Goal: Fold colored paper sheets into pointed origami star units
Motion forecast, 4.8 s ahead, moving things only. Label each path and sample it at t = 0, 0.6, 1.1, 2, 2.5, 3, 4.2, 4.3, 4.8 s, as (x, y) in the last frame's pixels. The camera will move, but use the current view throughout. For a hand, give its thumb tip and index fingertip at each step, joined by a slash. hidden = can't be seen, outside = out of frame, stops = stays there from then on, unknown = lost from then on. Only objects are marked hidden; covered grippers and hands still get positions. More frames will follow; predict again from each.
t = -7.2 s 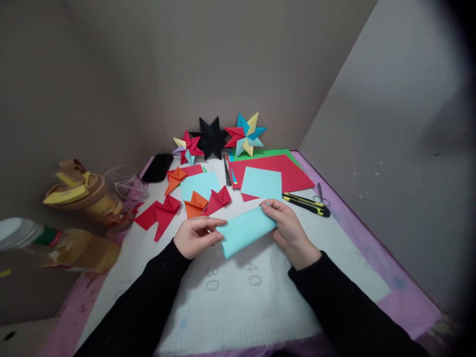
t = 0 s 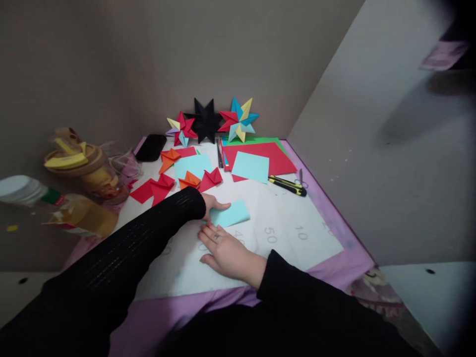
light blue paper sheet: (229, 214) (227, 217) (226, 211) (227, 197) (227, 197) (224, 212) (222, 221) (221, 221) (220, 207)
left hand: (214, 220)/(228, 204) (204, 235)/(229, 204) (213, 223)/(212, 206) (209, 193)/(206, 198) (209, 193)/(207, 193) (223, 202)/(220, 204) (224, 205)/(222, 209) (224, 205)/(222, 209) (218, 193)/(215, 197)
right hand: (200, 260)/(198, 234) (243, 235)/(243, 221) (239, 191)/(238, 192) (247, 183)/(245, 188) (245, 185)/(245, 191) (235, 194)/(239, 199) stops

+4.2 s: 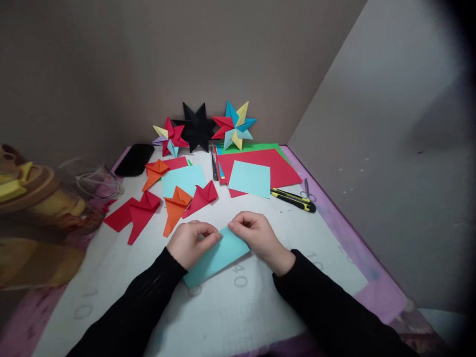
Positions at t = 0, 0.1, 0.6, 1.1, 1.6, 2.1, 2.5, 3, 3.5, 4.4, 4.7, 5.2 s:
light blue paper sheet: (216, 257) (216, 257) (214, 238) (221, 238) (219, 250) (219, 263) (219, 263) (220, 262) (211, 269) (214, 269) (219, 269) (217, 270)
left hand: (219, 235)/(218, 237) (219, 234)/(218, 238) (211, 220)/(209, 224) (215, 223)/(211, 230) (218, 227)/(212, 236) (223, 238)/(217, 247) (223, 238)/(216, 246) (223, 238)/(217, 246) (214, 241)/(207, 249) (220, 253)/(229, 241) (223, 262)/(228, 240) (225, 258)/(228, 240)
right hand: (230, 224)/(235, 231) (230, 224)/(234, 230) (230, 223)/(236, 227) (239, 214)/(244, 217) (234, 217)/(232, 213) (232, 223)/(232, 227) (231, 223)/(233, 229) (231, 223)/(232, 227) (225, 228)/(225, 234) (253, 263)/(232, 257) (259, 252)/(242, 241) (245, 267)/(235, 262)

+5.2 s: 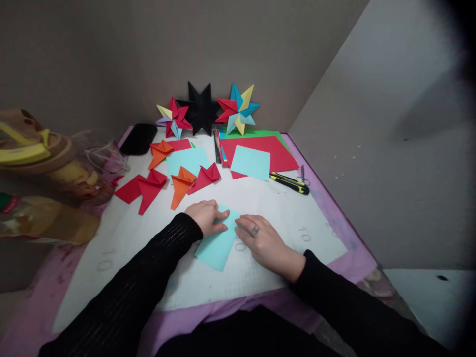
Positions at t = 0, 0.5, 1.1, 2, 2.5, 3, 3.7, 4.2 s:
light blue paper sheet: (219, 238) (221, 236) (220, 238) (216, 226) (220, 221) stops
left hand: (226, 229)/(228, 215) (227, 230)/(229, 215) (219, 249)/(228, 214) (207, 196)/(211, 200) (217, 207)/(227, 200) (219, 208)/(225, 204) (227, 216)/(233, 216) (230, 214)/(228, 214)
right hand: (244, 235)/(235, 231) (234, 273)/(220, 274) (245, 264)/(227, 254) (225, 225)/(214, 203) (233, 210)/(224, 208) (232, 211)/(223, 211) (235, 221)/(225, 215) (240, 201)/(231, 197)

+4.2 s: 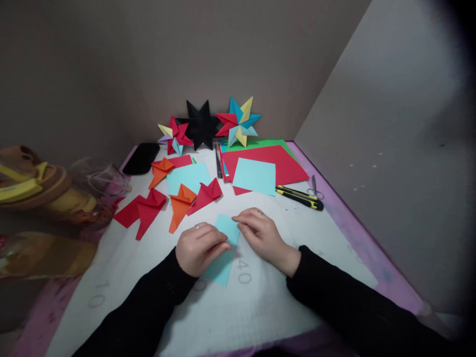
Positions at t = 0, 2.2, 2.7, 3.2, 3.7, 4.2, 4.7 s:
light blue paper sheet: (221, 253) (224, 220) (228, 220) (205, 191) (223, 202) stops
left hand: (230, 242)/(228, 241) (208, 225)/(209, 213) (208, 224)/(210, 214) (204, 213)/(199, 208) (218, 225)/(211, 217) (215, 224)/(207, 212) (216, 225)/(208, 214)

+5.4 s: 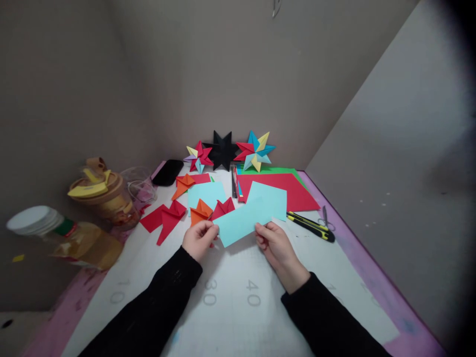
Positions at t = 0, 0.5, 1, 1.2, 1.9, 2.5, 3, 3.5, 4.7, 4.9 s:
light blue paper sheet: (240, 222) (239, 238) (238, 242) (228, 241) (234, 249) (240, 247) stops
left hand: (220, 225)/(217, 233) (231, 238)/(228, 241) (227, 235)/(221, 244) (223, 234)/(219, 242) (228, 239)/(221, 249) (228, 275)/(237, 267) (236, 287)/(245, 282) (235, 274)/(241, 277) (233, 271)/(246, 265) (232, 270)/(245, 263)
right hand: (256, 224)/(264, 234) (253, 228)/(256, 235) (249, 231)/(252, 213) (249, 241)/(238, 227) (244, 263)/(232, 265) (263, 266)/(256, 273) (266, 262)/(264, 267) (255, 248)/(255, 252) stops

